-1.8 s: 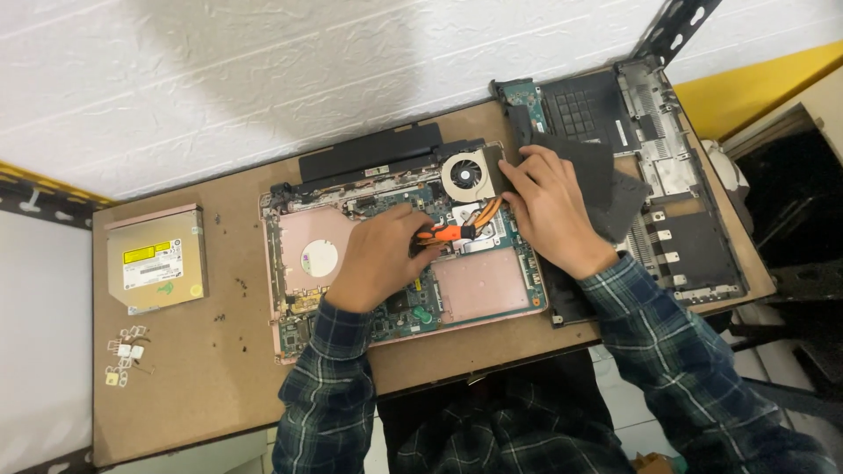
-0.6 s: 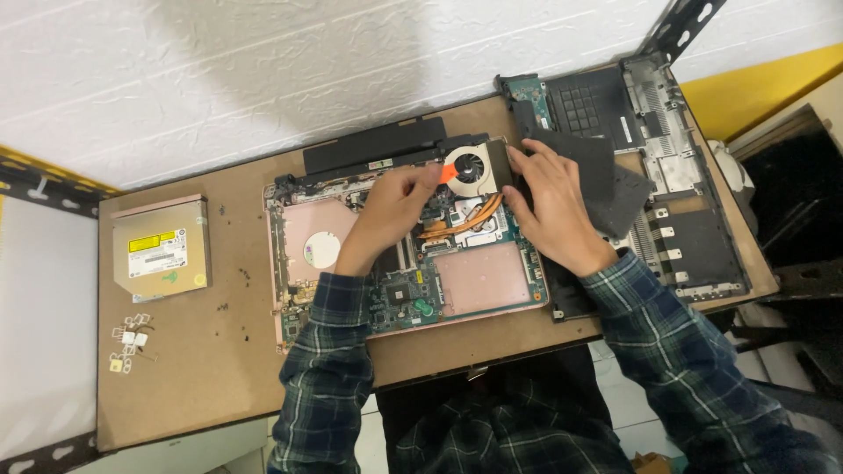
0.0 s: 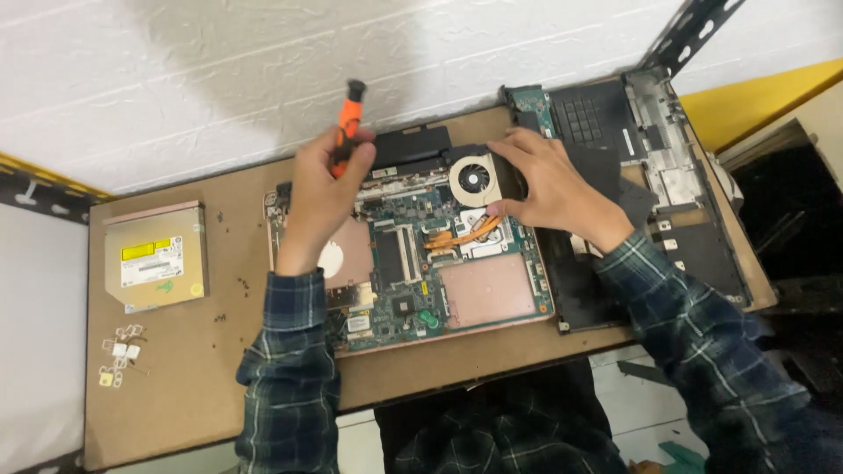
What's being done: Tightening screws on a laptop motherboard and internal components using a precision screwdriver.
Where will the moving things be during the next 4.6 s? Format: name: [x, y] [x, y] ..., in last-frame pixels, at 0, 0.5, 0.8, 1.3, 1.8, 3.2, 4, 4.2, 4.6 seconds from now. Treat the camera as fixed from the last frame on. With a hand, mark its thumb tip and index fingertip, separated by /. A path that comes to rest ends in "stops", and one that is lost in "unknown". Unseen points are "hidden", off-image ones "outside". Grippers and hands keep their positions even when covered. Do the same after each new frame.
orange and black precision screwdriver: [346, 134] [350, 161] [427, 154] [440, 150] [449, 155] [450, 160] [434, 222] [432, 224] [421, 222]
left hand: [374, 152]/[375, 139] [373, 163]/[378, 157] [429, 166]/[431, 177] [441, 163]/[445, 170] [452, 173]/[448, 174] [459, 188]/[444, 174] [433, 255]/[425, 232] [436, 255]/[429, 228] [427, 248]/[421, 218]
right hand: [485, 213]/[490, 149] [491, 210]/[493, 142] [494, 214]/[493, 139] [496, 212]/[494, 133] [495, 213]/[492, 136] [503, 205]/[503, 152] [492, 222]/[489, 210] [475, 246]/[476, 238] [467, 242]/[466, 241]

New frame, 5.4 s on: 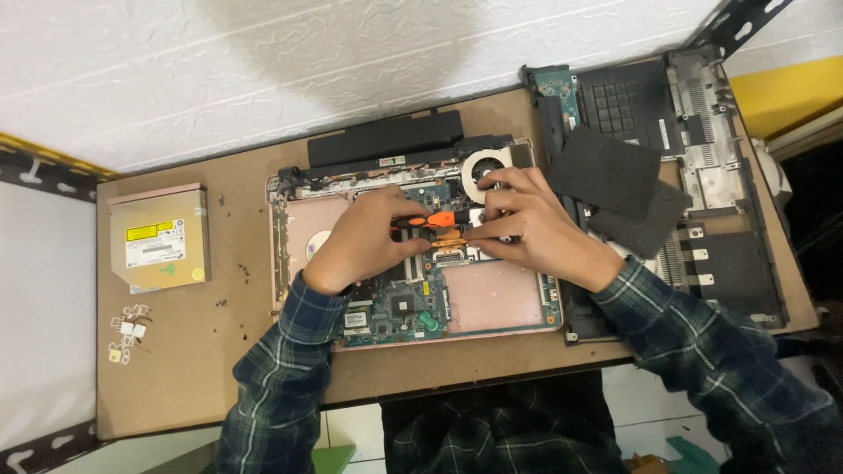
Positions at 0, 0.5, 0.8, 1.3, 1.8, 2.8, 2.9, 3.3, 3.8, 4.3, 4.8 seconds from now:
right hand: [471, 243]/[470, 242] [470, 245]/[469, 242] [480, 249]/[477, 243] [479, 230]/[479, 197] [470, 257]/[466, 249] [471, 257]/[463, 250] [470, 259]/[462, 251] [470, 259]/[461, 247] [470, 257]/[464, 225] stops

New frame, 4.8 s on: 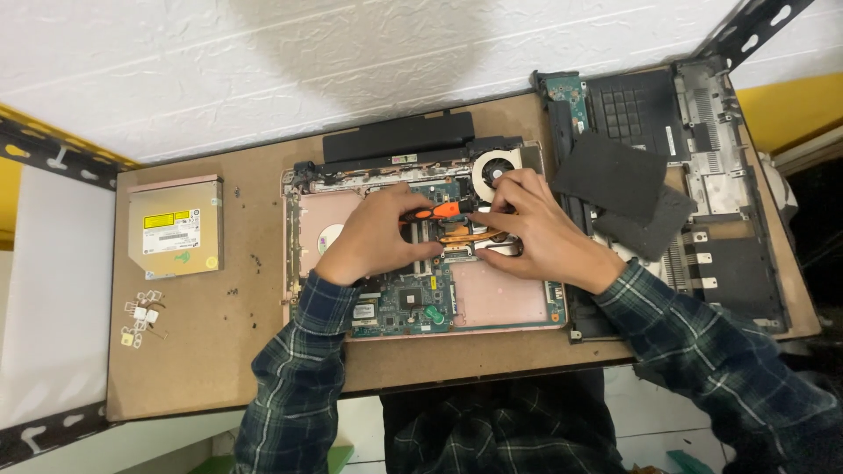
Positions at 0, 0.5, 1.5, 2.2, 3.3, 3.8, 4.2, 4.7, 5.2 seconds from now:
orange and black precision screwdriver: [431, 212] [435, 217] [435, 217] [122, 247] [197, 334] [212, 335] stops
tiny dark screw: hidden hidden hidden hidden [253, 327] [240, 318] [431, 266] [452, 255] [450, 253]
left hand: [440, 246]/[434, 212] [444, 254]/[437, 212] [439, 259]/[438, 211] [145, 256]/[147, 227] [250, 331]/[247, 330] [237, 323]/[238, 316] [427, 271]/[429, 269] [449, 259]/[451, 257] [445, 255]/[447, 257]
right hand: [476, 252]/[473, 222] [477, 258]/[478, 224] [476, 257]/[481, 226] [465, 262]/[457, 216] [475, 259]/[465, 221] [477, 263]/[468, 219] [502, 263]/[472, 214] [539, 186]/[528, 157] [542, 179]/[531, 159]

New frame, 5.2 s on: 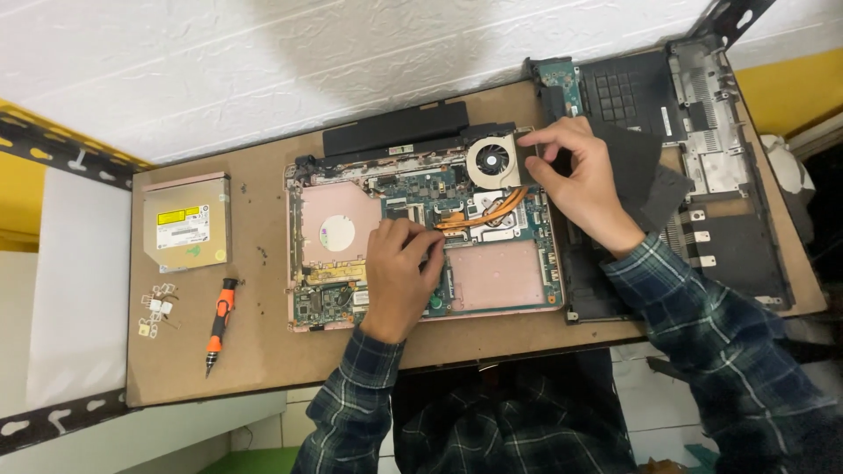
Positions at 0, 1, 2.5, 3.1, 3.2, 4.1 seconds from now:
tiny dark screw: [443, 237] hidden hidden [435, 234] [424, 219] [436, 200]
left hand: [437, 239]/[440, 241] [439, 241]/[441, 239] [437, 245]/[437, 245] [432, 238]/[432, 237] [421, 225]/[421, 224] [434, 202]/[435, 201]
right hand: [531, 161]/[518, 141] [526, 164]/[513, 147] [522, 169]/[510, 151] [476, 228]/[476, 215] [477, 226]/[474, 215] [472, 237]/[468, 202]

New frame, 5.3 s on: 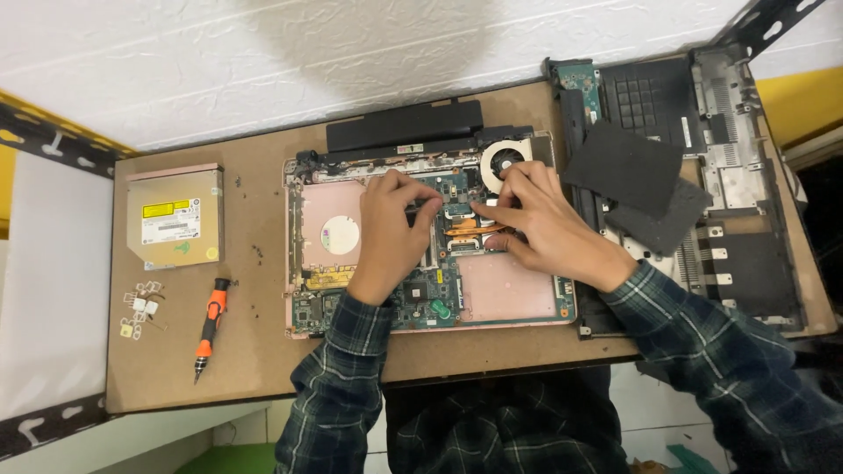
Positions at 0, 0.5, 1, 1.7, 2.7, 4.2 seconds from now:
left hand: [438, 199]/[441, 203] [446, 209]/[445, 213] [445, 213]/[447, 212] [444, 212]/[448, 210] [447, 215]/[449, 216] [440, 216]/[441, 220]

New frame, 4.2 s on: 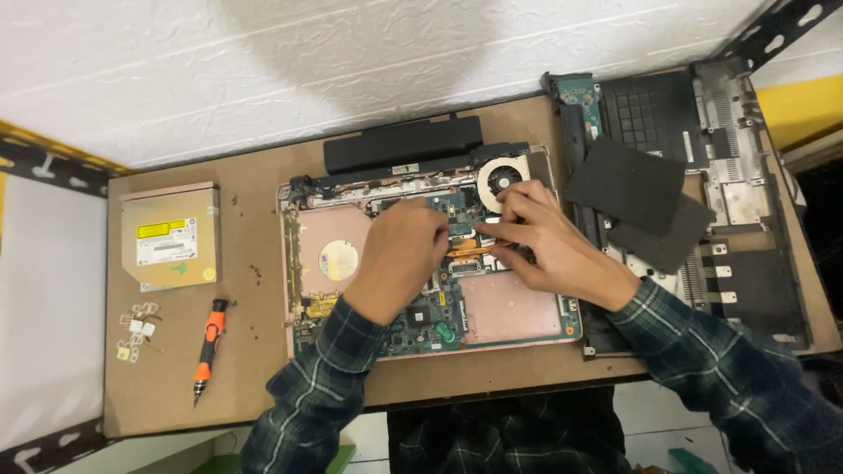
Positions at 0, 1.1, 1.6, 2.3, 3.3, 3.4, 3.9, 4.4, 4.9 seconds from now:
orange and black precision screwdriver: [209, 346] [209, 346] [209, 346] [209, 346] [161, 349] [122, 344] [389, 201] [407, 215] [410, 219]
left hand: [440, 235]/[441, 239] [444, 232]/[450, 226] [445, 230]/[451, 225] [400, 221]/[405, 215] [166, 355]/[159, 349] [123, 352]/[120, 350] [415, 211]/[385, 187] [425, 224]/[403, 204] [428, 227]/[409, 207]
right hand: [490, 253]/[480, 236] [492, 252]/[482, 235] [494, 255]/[482, 236] [493, 253]/[483, 234] [489, 256]/[478, 233] [490, 252]/[471, 223] [468, 254]/[458, 232] stops

